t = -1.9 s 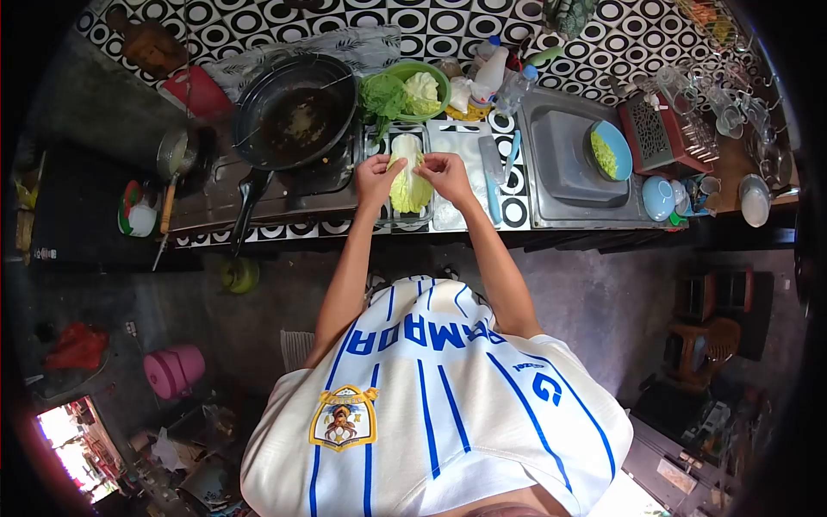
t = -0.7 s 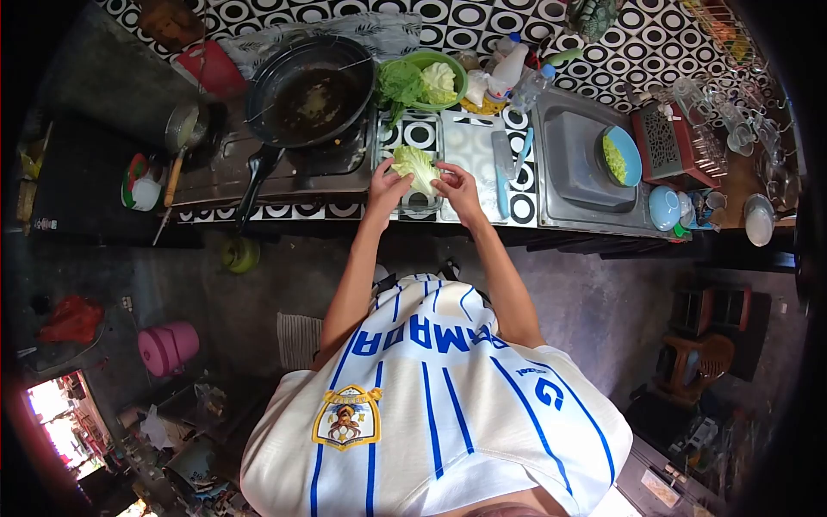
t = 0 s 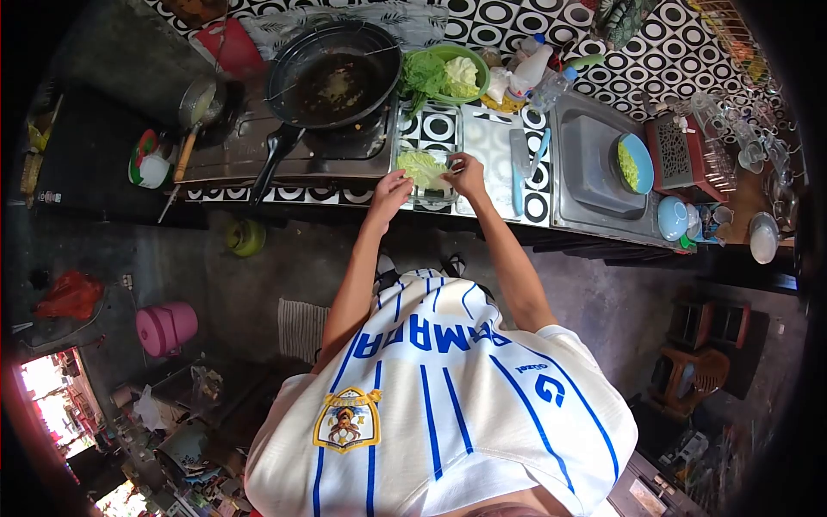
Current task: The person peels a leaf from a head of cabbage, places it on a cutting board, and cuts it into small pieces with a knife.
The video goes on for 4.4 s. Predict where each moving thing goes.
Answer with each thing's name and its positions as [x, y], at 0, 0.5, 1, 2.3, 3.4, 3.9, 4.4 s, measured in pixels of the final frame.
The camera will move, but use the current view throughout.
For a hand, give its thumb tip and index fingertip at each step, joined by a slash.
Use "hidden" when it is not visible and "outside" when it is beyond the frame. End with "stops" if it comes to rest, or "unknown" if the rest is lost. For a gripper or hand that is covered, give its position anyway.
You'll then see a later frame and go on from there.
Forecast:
pale green cabbage leaf with white stem: [423, 169] [428, 173] [447, 158] [473, 166] [497, 169] stops
left hand: [412, 181]/[405, 172] [416, 179]/[410, 170] [451, 163]/[452, 131] [450, 161]/[452, 149] [484, 179]/[480, 163] [497, 193]/[498, 169] [491, 190]/[490, 167]
right hand: [441, 177]/[450, 160] [451, 171]/[451, 162] [461, 151]/[458, 137] [498, 175]/[500, 160] [513, 162]/[518, 154] [509, 190]/[524, 175] [541, 175]/[541, 159]

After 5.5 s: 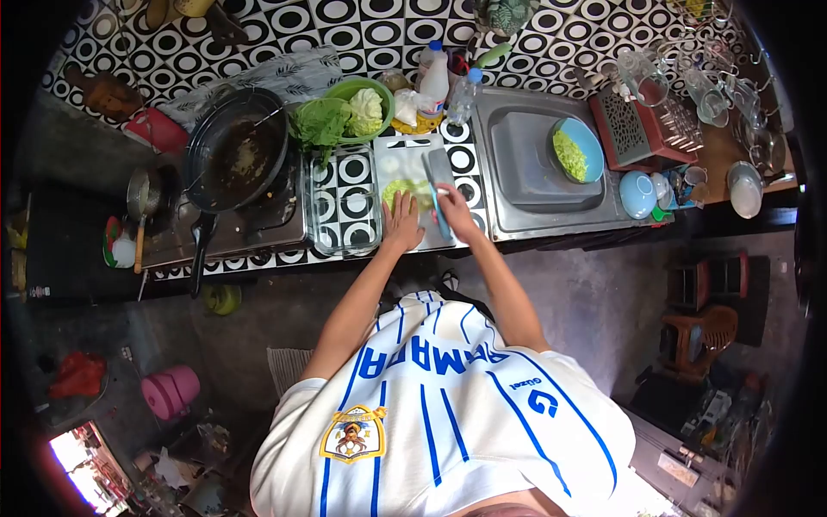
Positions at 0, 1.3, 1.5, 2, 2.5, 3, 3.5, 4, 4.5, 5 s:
pale green cabbage leaf with white stem: [408, 193] [420, 189] [420, 191] [418, 190] [419, 195] [424, 195] [423, 199] [425, 196] [425, 196] [402, 193]
leafy green cabbage piece: hidden hidden hidden hidden hidden [395, 193] [389, 190] [406, 199] [352, 172] [348, 182]
small knife with blue handle: [435, 198] [419, 201] [418, 196] [419, 202] [421, 223] [431, 223] [444, 201] [432, 181] stops
left hand: [421, 230]/[411, 196] [409, 209]/[411, 187] [410, 208]/[411, 187] [413, 208]/[412, 186] [414, 210]/[412, 187] [414, 225]/[410, 198] [410, 204]/[404, 181] [409, 192]/[403, 172] [340, 177]/[339, 158] [357, 206]/[351, 185]
right hand: [436, 195]/[434, 186] [423, 221]/[421, 192] [422, 218]/[419, 189] [425, 227]/[421, 198] [427, 255]/[428, 227] [437, 249]/[442, 225] [447, 217]/[451, 202] [441, 204]/[439, 183] [353, 177]/[354, 167] [395, 197]/[394, 185]

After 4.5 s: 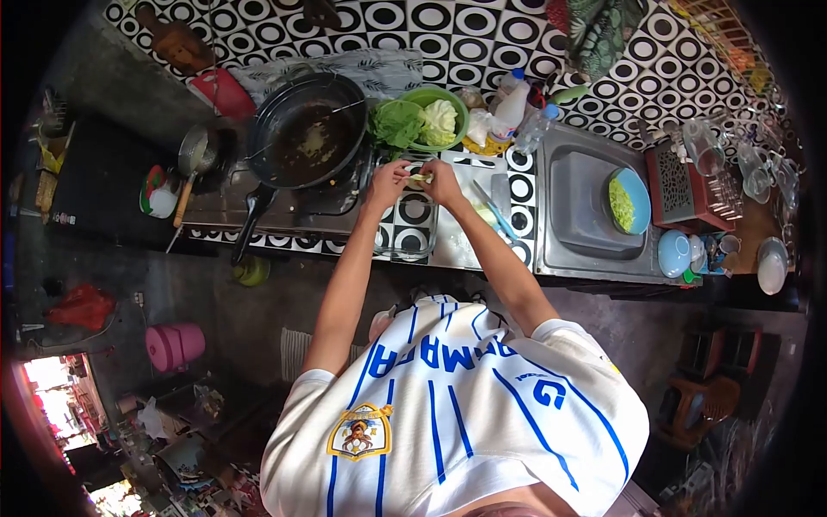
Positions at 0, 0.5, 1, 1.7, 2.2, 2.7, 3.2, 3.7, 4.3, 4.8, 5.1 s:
pale green cabbage leaf with white stem: [485, 215] [462, 209] [482, 217] [466, 215] [464, 220] [471, 222] stops
small knife with blue handle: [494, 209] [494, 209] [495, 208] [507, 222] [513, 219] [495, 219] [493, 232] [479, 236] [483, 241] stops
left hand: [407, 181]/[408, 163] [417, 212]/[415, 191] [476, 222]/[473, 205] [472, 225]/[458, 205] [465, 225]/[453, 209] [468, 229]/[464, 207] [470, 238]/[471, 221] stops
right hand: [419, 184]/[421, 174] [456, 212]/[457, 200] [499, 236]/[508, 222] [506, 241]/[516, 229] [509, 233]/[516, 227] [500, 231]/[503, 227] [492, 253]/[498, 231] [475, 264]/[483, 240] [478, 267]/[489, 244] [475, 270]/[485, 243] [476, 279]/[486, 252]

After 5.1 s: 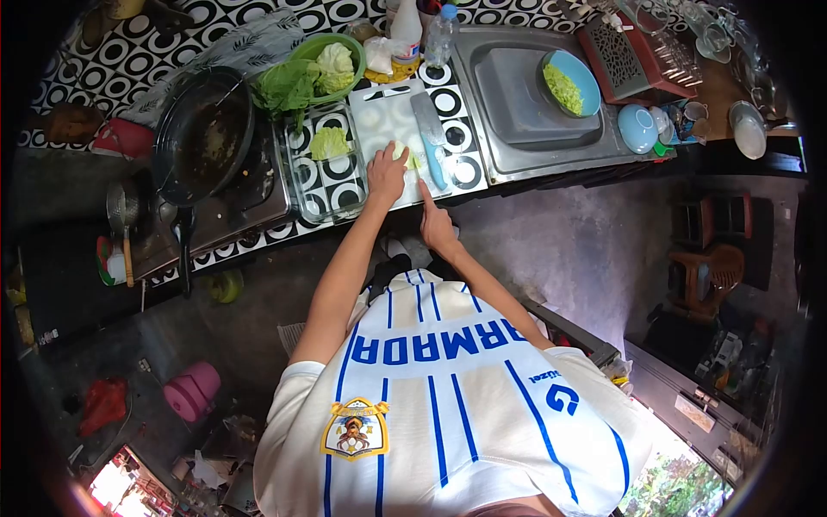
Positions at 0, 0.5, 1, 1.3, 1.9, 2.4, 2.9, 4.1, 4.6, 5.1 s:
right hand: [427, 211]/[427, 180] [426, 208]/[425, 177] [423, 191]/[423, 161] [418, 197]/[419, 167] [419, 197]/[417, 168] [421, 204]/[419, 174] [416, 194]/[416, 164] [428, 209]/[428, 180] [411, 192]/[414, 164] [411, 191]/[414, 162]

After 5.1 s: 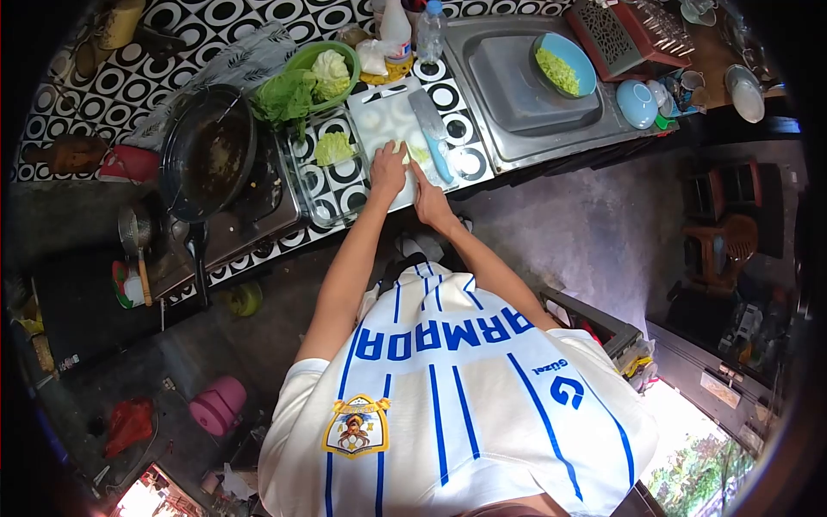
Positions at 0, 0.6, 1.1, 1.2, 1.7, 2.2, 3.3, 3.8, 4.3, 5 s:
small knife with blue handle: [411, 159] [416, 167] [413, 165] [412, 160] [421, 175] [417, 171] [417, 166] [413, 158] stops
right hand: [418, 187]/[418, 159] [427, 196]/[423, 169] [424, 195]/[420, 166] [421, 189]/[418, 160] [433, 213]/[430, 178] [428, 205]/[424, 172] [427, 198]/[425, 167] [420, 184]/[419, 157] stops

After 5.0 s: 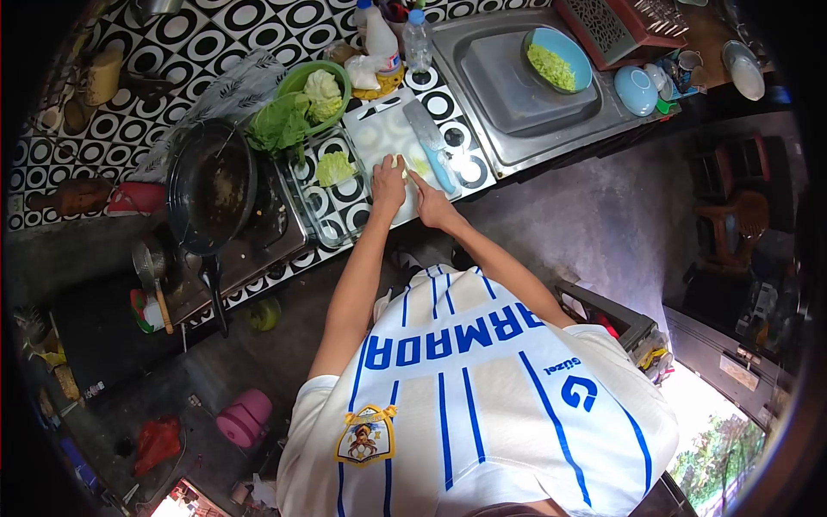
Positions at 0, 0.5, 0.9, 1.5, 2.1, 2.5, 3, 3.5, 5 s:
small knife with blue handle: [408, 171] [413, 176] [416, 185] [423, 193] [417, 177] [411, 173] [410, 172] [418, 178] [408, 168]
right hand: [420, 193]/[414, 172] [424, 201]/[418, 177] [429, 211]/[423, 187] [435, 219]/[430, 196] [430, 202]/[423, 178] [423, 195]/[416, 171] [426, 203]/[419, 175] [432, 206]/[426, 178] [416, 188]/[409, 165]

